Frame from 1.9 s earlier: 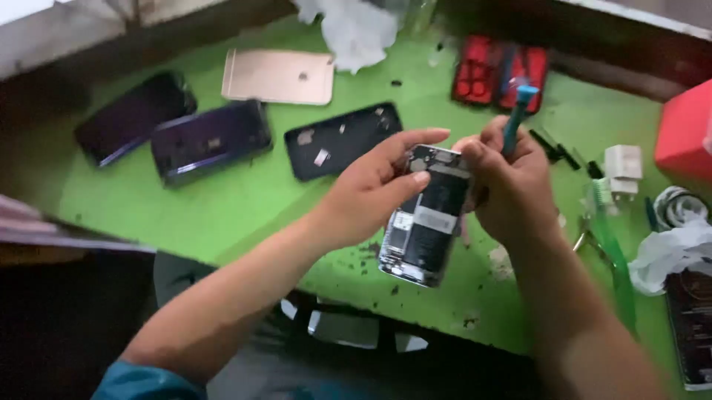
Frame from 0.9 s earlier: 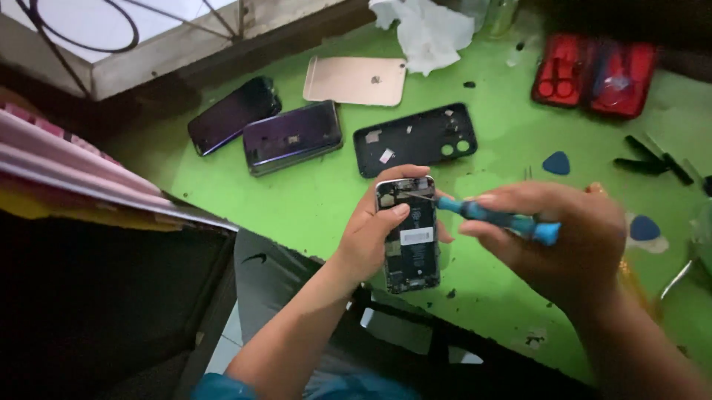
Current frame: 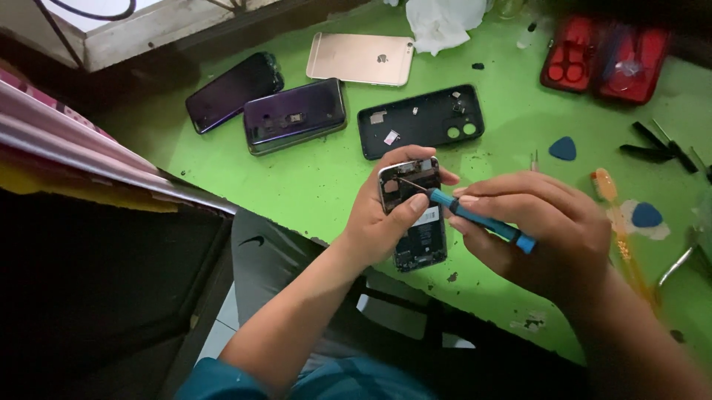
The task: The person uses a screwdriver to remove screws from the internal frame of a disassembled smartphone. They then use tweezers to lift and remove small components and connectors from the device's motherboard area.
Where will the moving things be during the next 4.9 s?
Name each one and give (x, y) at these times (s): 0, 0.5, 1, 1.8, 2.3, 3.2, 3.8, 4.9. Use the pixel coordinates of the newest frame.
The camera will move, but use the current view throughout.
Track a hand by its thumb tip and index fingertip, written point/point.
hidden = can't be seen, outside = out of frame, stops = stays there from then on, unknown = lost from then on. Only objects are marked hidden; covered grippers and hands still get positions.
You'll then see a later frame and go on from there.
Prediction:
opened smartphone with exposed battery: (413, 214) (411, 215) (414, 219) (407, 223) (427, 216) (443, 207) stops
blue precision screwdriver: (469, 214) (468, 214) (477, 206) (437, 202) (629, 89) (608, 150) (560, 133) (610, 176)
left hand: (423, 198)/(434, 157) (424, 197)/(433, 158) (434, 202)/(441, 161) (417, 209)/(438, 157) (443, 192)/(440, 185) (475, 239)/(472, 184) (420, 165)/(406, 121) (444, 180)/(460, 194)
right hand: (455, 222)/(469, 206) (453, 224)/(467, 206) (477, 224)/(493, 196) (464, 205)/(476, 212) (613, 93)/(648, 82) (585, 131)/(588, 158) (539, 147)/(590, 80) (540, 161)/(658, 131)

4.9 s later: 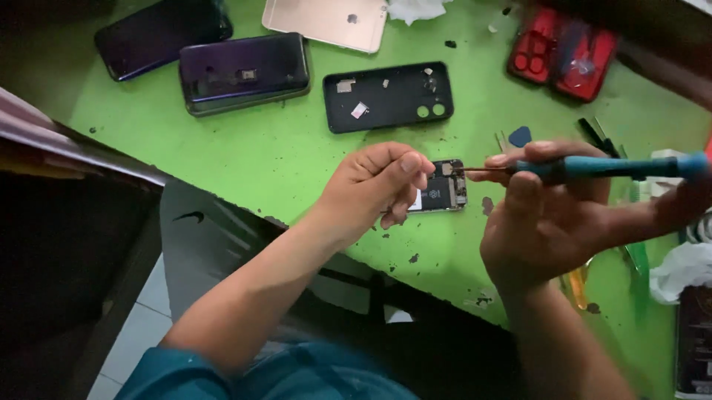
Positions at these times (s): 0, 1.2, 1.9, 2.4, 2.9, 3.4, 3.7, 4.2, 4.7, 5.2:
blue precision screwdriver: (581, 168) (532, 165) (524, 170) (523, 170) (526, 170) (527, 168) (523, 167) (544, 123) (574, 114) (535, 143)
left hand: (416, 159)/(429, 175) (414, 155)/(430, 181) (406, 153)/(427, 171) (407, 150)/(428, 177) (407, 148)/(428, 174) (411, 155)/(431, 177) (413, 154)/(427, 179) (404, 156)/(429, 179) (428, 204)/(422, 198) (435, 216)/(439, 184)
right hand: (514, 148)/(635, 127) (487, 161)/(577, 168) (490, 158)/(586, 170) (484, 158)/(587, 177) (488, 158)/(600, 180) (490, 160)/(610, 191) (484, 163)/(590, 181) (530, 135)/(635, 107) (557, 137)/(677, 105) (508, 147)/(594, 129)

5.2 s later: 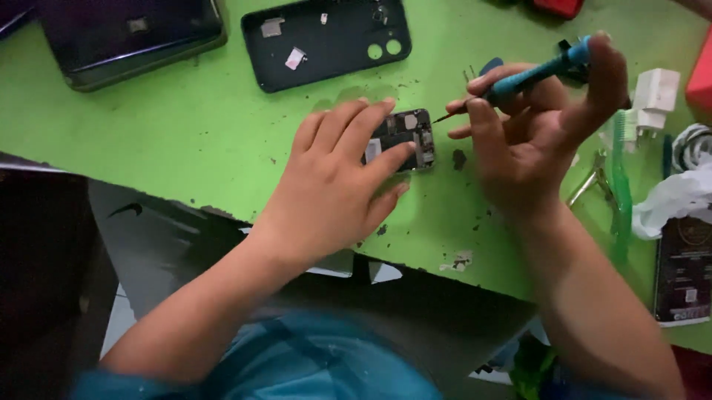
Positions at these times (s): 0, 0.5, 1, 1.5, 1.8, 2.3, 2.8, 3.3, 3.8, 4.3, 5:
blue precision screwdriver: (515, 83) (509, 87) (504, 83) (483, 85) (467, 93) (462, 97) (457, 99) (445, 109) (418, 124) (424, 123) (416, 125)
left hand: (403, 185)/(405, 146) (403, 177)/(414, 144) (401, 172)/(415, 143) (390, 176)/(392, 142) (383, 196)/(370, 138) (379, 190)/(380, 137) (381, 190)/(379, 134) (382, 190)/(380, 131) (375, 198)/(373, 136) stops
right hand: (483, 91)/(593, 58) (477, 96)/(564, 61) (475, 90)/(563, 64) (458, 94)/(537, 64) (442, 101)/(509, 71) (437, 110)/(503, 78) (433, 115)/(495, 81) (428, 131)/(478, 99) (397, 91)/(483, 101) (414, 95)/(510, 166) (405, 89)/(486, 163)

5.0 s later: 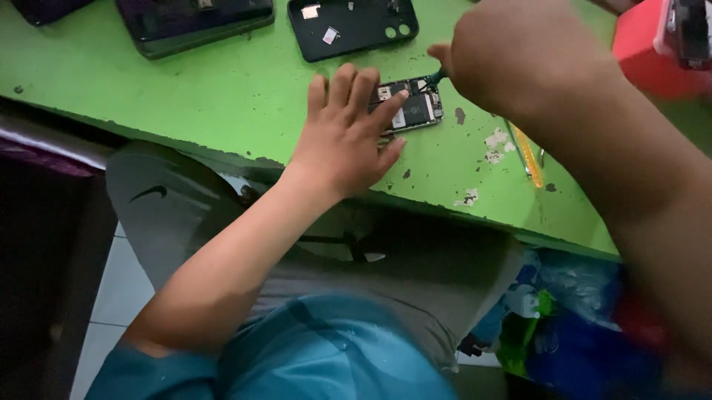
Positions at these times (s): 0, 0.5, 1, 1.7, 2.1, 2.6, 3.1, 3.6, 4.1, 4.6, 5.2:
blue precision screwdriver: (441, 73) (451, 34) (483, 55) (477, 41) (472, 45) (471, 40) (467, 42) (449, 43) (446, 46) (441, 42) (416, 66)
left hand: (405, 142)/(402, 92) (406, 140)/(402, 88) (403, 133)/(399, 90) (402, 126)/(403, 90) (405, 120)/(377, 95) (414, 146)/(400, 86) (413, 142)/(401, 88) (411, 146)/(399, 86) (410, 146)/(400, 85) (412, 147)/(400, 85) (410, 149)/(397, 93)
right hand: (431, 47)/(495, 94) (434, 45)/(464, 3) (465, 60)/(530, 28) (454, 51)/(517, 18) (448, 55)/(513, 20) (450, 55)/(509, 15) (445, 53)/(505, 18) (430, 57)/(478, 25) (431, 60)/(475, 26) (431, 66)/(473, 26) (413, 58)/(453, 53)

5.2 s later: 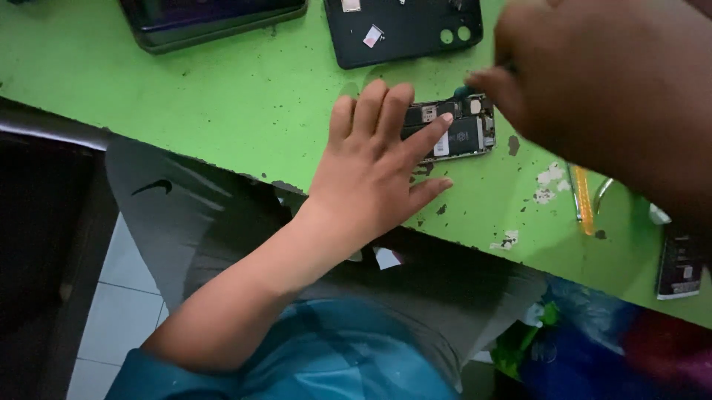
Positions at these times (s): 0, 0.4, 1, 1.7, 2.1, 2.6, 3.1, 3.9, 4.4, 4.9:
blue precision screwdriver: (472, 86) (486, 74) (475, 80) (675, 12) (670, 15) (619, 83) (597, 89) (594, 93) (629, 78) (593, 47)
left hand: (448, 183)/(443, 116) (446, 184)/(443, 116) (445, 183)/(443, 116) (387, 54)/(356, 27) (430, 55)/(425, 57) (476, 105)/(478, 134) (466, 95)/(470, 124) (468, 93)/(471, 116) (444, 88)/(478, 80) (466, 166)/(457, 112)
right hand: (471, 77)/(521, 74) (477, 88)/(500, 67) (476, 91)/(513, 69) (704, 9)/outside (606, 20)/outside (546, 79)/outside (535, 85)/outside (522, 91)/outside (554, 71)/outside (541, 61)/(702, 3)

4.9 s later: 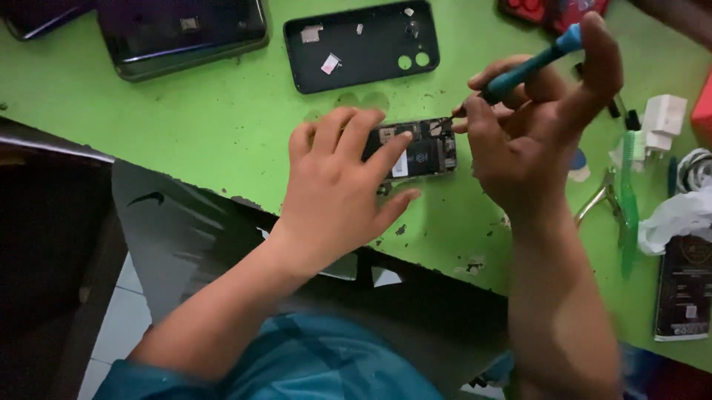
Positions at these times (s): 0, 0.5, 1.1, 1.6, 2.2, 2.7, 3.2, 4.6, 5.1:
blue precision screwdriver: (511, 79) (494, 87) (480, 93) (472, 100) (469, 122) (459, 131) (470, 119) (467, 99) (485, 108)
left hand: (415, 192)/(401, 139) (408, 180)/(399, 139) (409, 179)/(401, 137) (409, 179)/(400, 138) (405, 184)/(398, 137) (403, 184)/(395, 140) (403, 186)/(395, 141) (403, 185)/(394, 139) (409, 179)/(401, 133)
right hand: (480, 90)/(581, 39) (470, 99)/(543, 53) (455, 105)/(512, 64) (466, 109)/(510, 76) (468, 89)/(556, 155) (455, 121)/(538, 181) (466, 130)/(491, 98) (460, 119)/(475, 55) (453, 119)/(510, 61)

